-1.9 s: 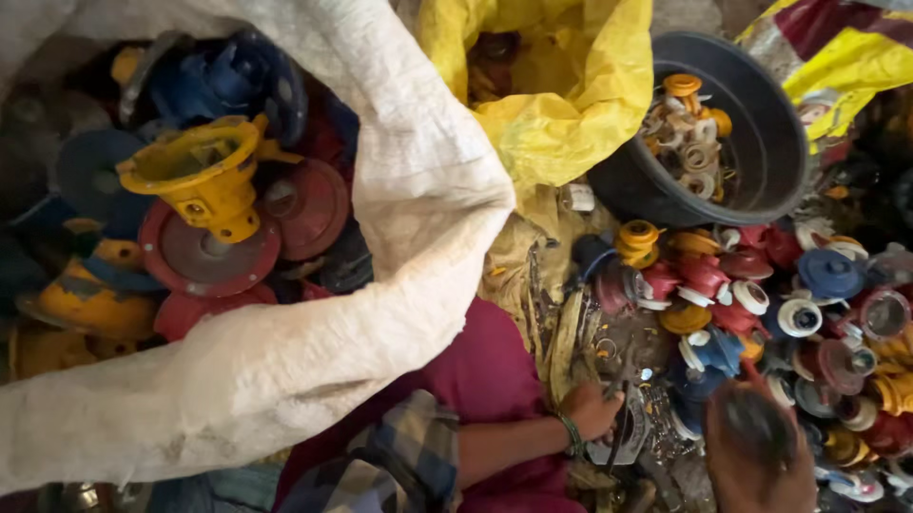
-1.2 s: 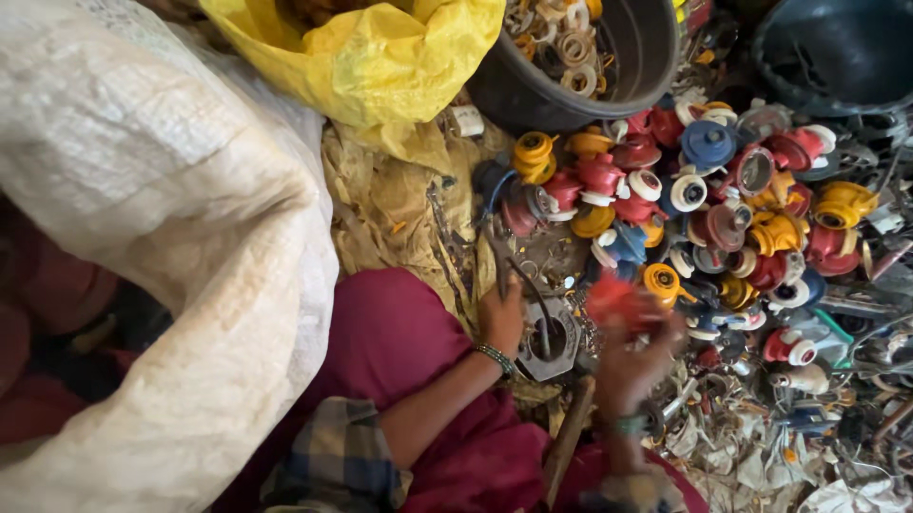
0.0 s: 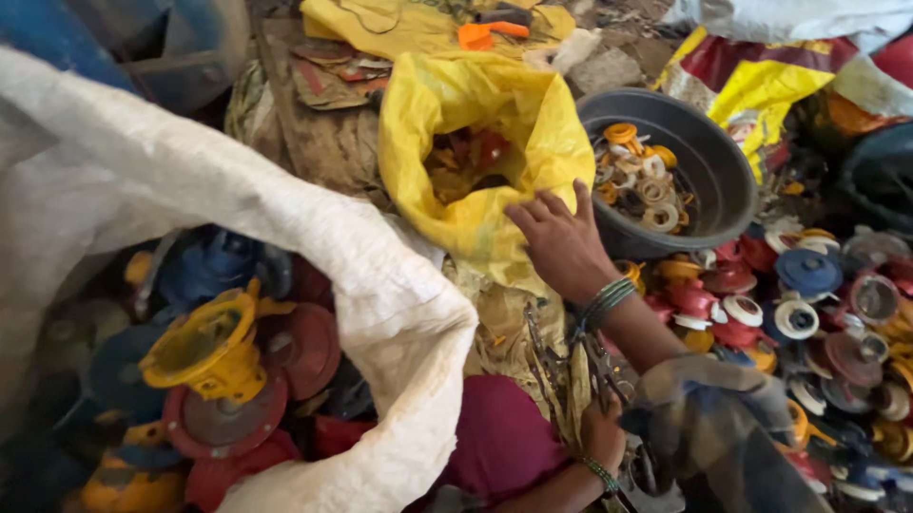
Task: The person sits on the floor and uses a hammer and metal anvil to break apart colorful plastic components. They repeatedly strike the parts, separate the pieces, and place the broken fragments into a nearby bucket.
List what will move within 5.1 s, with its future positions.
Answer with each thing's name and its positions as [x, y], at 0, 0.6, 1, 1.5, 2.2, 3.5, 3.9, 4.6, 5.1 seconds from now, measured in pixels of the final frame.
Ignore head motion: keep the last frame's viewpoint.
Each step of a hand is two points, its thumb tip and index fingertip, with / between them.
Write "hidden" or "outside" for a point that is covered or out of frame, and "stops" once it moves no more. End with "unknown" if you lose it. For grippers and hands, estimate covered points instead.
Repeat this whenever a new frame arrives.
red regulator with cream cap: [850, 359] [850, 359] [850, 359] [850, 359] [843, 365] [683, 476] [654, 422] [660, 431] [665, 431]
dark metal pliers: [601, 378] [594, 377] [590, 376] [615, 386] [612, 379] [574, 379] stops
left hand: [613, 395]/[616, 407] [615, 392]/[611, 396] [590, 397]/[589, 395] [609, 400]/[608, 408] [610, 397]/[608, 411] [649, 463]/[667, 437] [652, 403]/[630, 392] [660, 406]/[636, 389] [664, 401]/[647, 395]
right hand: [520, 236]/[515, 203] [612, 380]/[604, 340] outside/[780, 507] [745, 504]/[752, 494] [858, 377]/[853, 381] outside/[687, 504] outside outside outside

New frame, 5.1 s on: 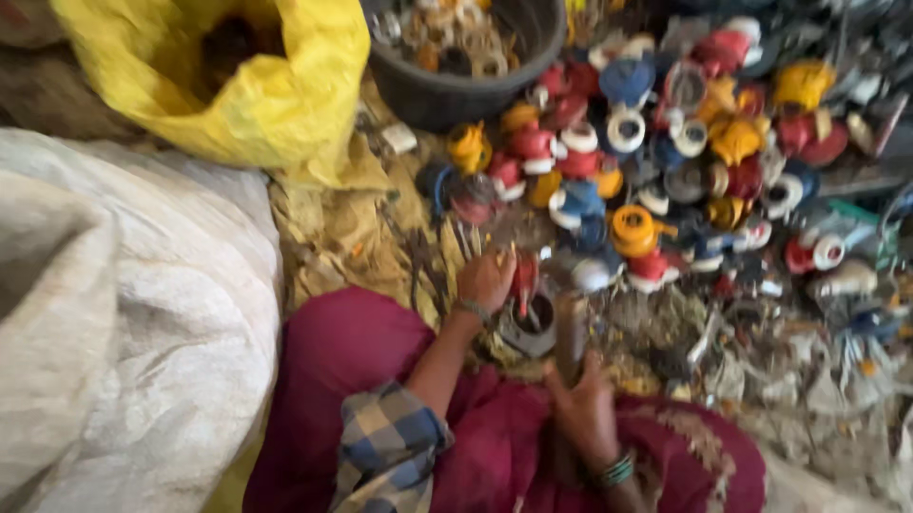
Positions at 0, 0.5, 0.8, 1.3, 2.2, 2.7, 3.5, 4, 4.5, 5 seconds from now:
wooden-handled hammer: [571, 342] [571, 346] [759, 359] [755, 339] [619, 360] [582, 368] [581, 360] [560, 341] [681, 335] [705, 332]
red regulator with cream cap: [522, 276] [524, 279] [525, 277] [517, 274] [543, 246] [547, 248] [512, 290] [515, 274] stops
left hand: [514, 249]/[505, 250] [515, 251]/[503, 247] [514, 250]/[498, 252] [508, 247]/[493, 249] [535, 265]/[532, 231] [541, 264]/[541, 230] [501, 263]/[492, 275] [501, 252]/[496, 265] stops
right hand: [547, 360]/[572, 347] [552, 358]/[574, 348] [639, 364]/[652, 351] [666, 366]/[681, 364] [596, 377]/[611, 367] [570, 378]/[576, 386] [566, 365]/[567, 374] [550, 367]/[564, 358] [622, 363]/[626, 360] [641, 372]/[645, 357]

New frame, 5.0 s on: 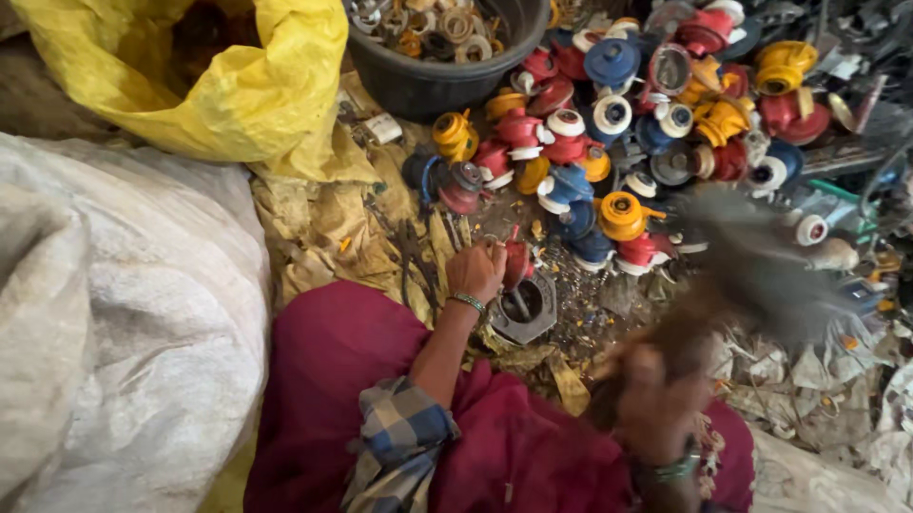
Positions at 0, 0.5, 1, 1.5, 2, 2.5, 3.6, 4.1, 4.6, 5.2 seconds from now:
wooden-handled hammer: [699, 313] [663, 306] [581, 315] [567, 341] [597, 302] [614, 324] [583, 364] [575, 364] [574, 364] [611, 339]
red regulator with cream cap: [514, 262] [512, 260] [510, 256] [506, 261] [504, 257] [504, 238] [488, 258] [472, 256] [485, 273] [501, 273]
left hand: [500, 243]/[493, 249] [501, 245]/[492, 251] [499, 242]/[485, 251] [495, 240]/[484, 234] [491, 243]/[480, 236] [483, 235]/[479, 204] [496, 249]/[479, 211] [483, 231]/[458, 218] [482, 232]/[477, 253] [494, 241]/[489, 248]
right hand: [639, 352]/[642, 338] [629, 346]/[645, 336] [571, 355]/[578, 356] [570, 343]/[568, 342] [561, 326]/[565, 319] [608, 347]/[606, 353] [579, 367]/[567, 377] [572, 360]/[563, 372] [566, 359]/[563, 370] [579, 373]/[601, 360]

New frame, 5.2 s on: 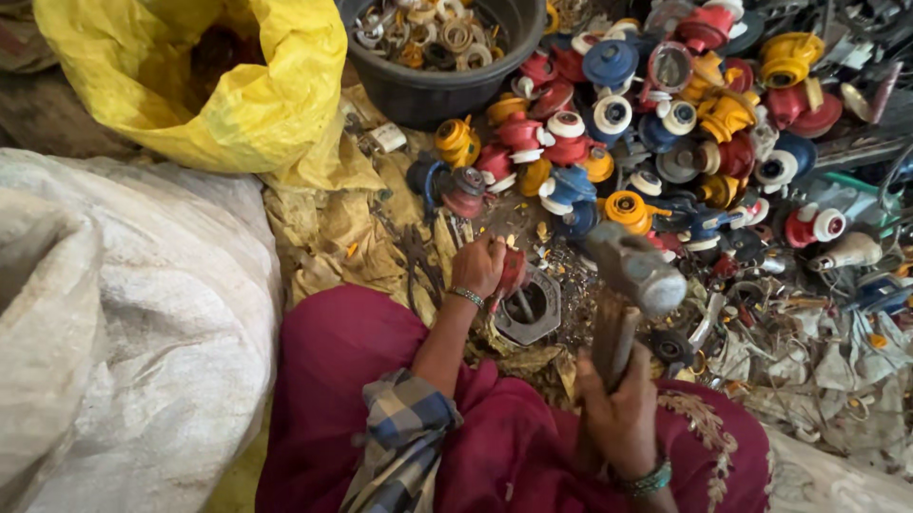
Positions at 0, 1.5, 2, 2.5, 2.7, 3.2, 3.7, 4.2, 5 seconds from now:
wooden-handled hammer: [616, 331] [581, 330] [556, 313] [661, 295] [648, 300] [566, 323] [671, 313] [799, 326] [569, 320]
left hand: [500, 238]/[496, 246] [493, 230]/[491, 217] [498, 238]/[491, 241] [505, 240]/[499, 236] stops
right hand: [584, 364]/[607, 352] [564, 349]/[572, 350] [565, 333]/[580, 325] [638, 321]/[641, 312] [624, 331]/[628, 319] [554, 332]/[563, 335] [589, 322]/[606, 307] [714, 329]/[702, 310] [568, 344]/[575, 341]

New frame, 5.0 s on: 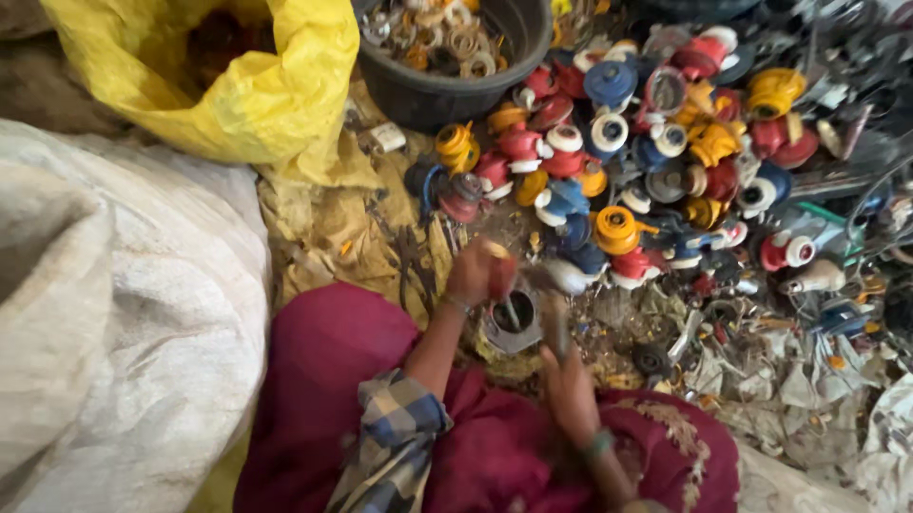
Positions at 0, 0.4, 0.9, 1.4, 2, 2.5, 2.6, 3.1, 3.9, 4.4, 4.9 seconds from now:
wooden-handled hammer: [556, 331] [811, 339] [696, 304] [581, 327] [591, 344] [614, 322] [565, 337] [746, 311] [548, 327] [595, 386] [590, 384]
red regulator with cream cap: [499, 272] [501, 279] [503, 271] [506, 268] [488, 259] [509, 275] [501, 273] [513, 278] [512, 297] hidden hidden
left hand: [494, 246]/[495, 249] [495, 249]/[491, 253] [496, 243]/[495, 245] [498, 248]/[500, 246] [480, 237]/[482, 231] [501, 244]/[500, 249] [496, 239]/[497, 242] [507, 249]/[505, 253] [509, 266]/[502, 264] [545, 300]/[531, 298] [532, 418]/[531, 415]
right hand: [555, 354]/[562, 352] [736, 364]/[716, 345] [663, 362]/[641, 362] [570, 363]/[570, 377] [577, 358]/[583, 364] [597, 356]/[622, 337] [557, 356]/[565, 340] [602, 323]/[608, 327] [544, 350]/[555, 351] [605, 376]/[586, 386] [599, 369]/[581, 379]

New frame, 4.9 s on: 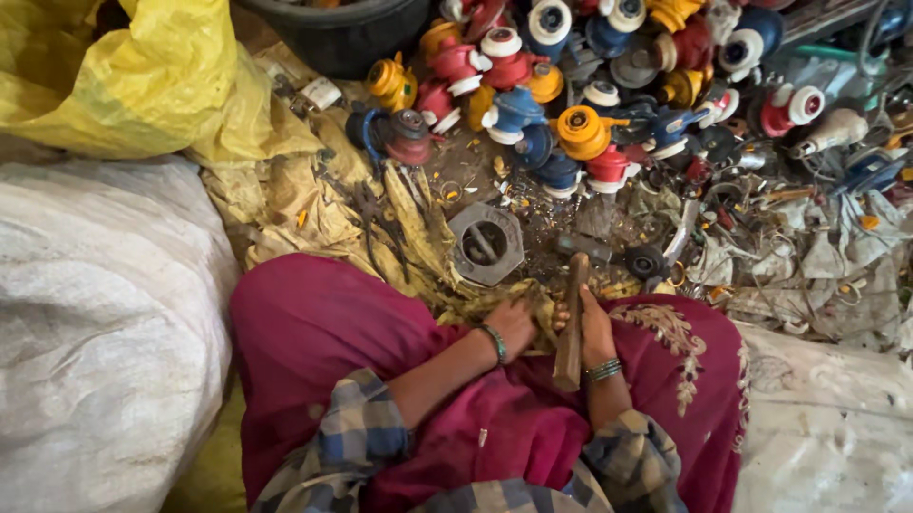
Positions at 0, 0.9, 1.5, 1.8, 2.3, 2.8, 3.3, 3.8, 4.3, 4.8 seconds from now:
wooden-handled hammer: [575, 299] [568, 299] [567, 298] [566, 299] [569, 298] [552, 284] [520, 250] [514, 244] [709, 203] [641, 200]
red regulator with cream cap: hidden [468, 220] [472, 226] [465, 219] [460, 203] stops
left hand: [519, 340]/[519, 338] [441, 195]/[442, 189] [486, 262]/[451, 216] [472, 227]/[446, 209] [449, 176]/[443, 181] [446, 161]/[444, 178] [449, 166]/[450, 179] [446, 162]/[448, 179] [447, 165]/[450, 180] [438, 162]/[446, 176]
right hand: [583, 283]/[566, 295] [579, 284]/[557, 295] [578, 282]/[563, 290] [577, 283]/[560, 291] [565, 284]/[561, 290] [533, 304]/[541, 302] [500, 275]/[519, 274] [526, 271]/[535, 262] [584, 255]/[591, 238] [613, 248]/[618, 244]

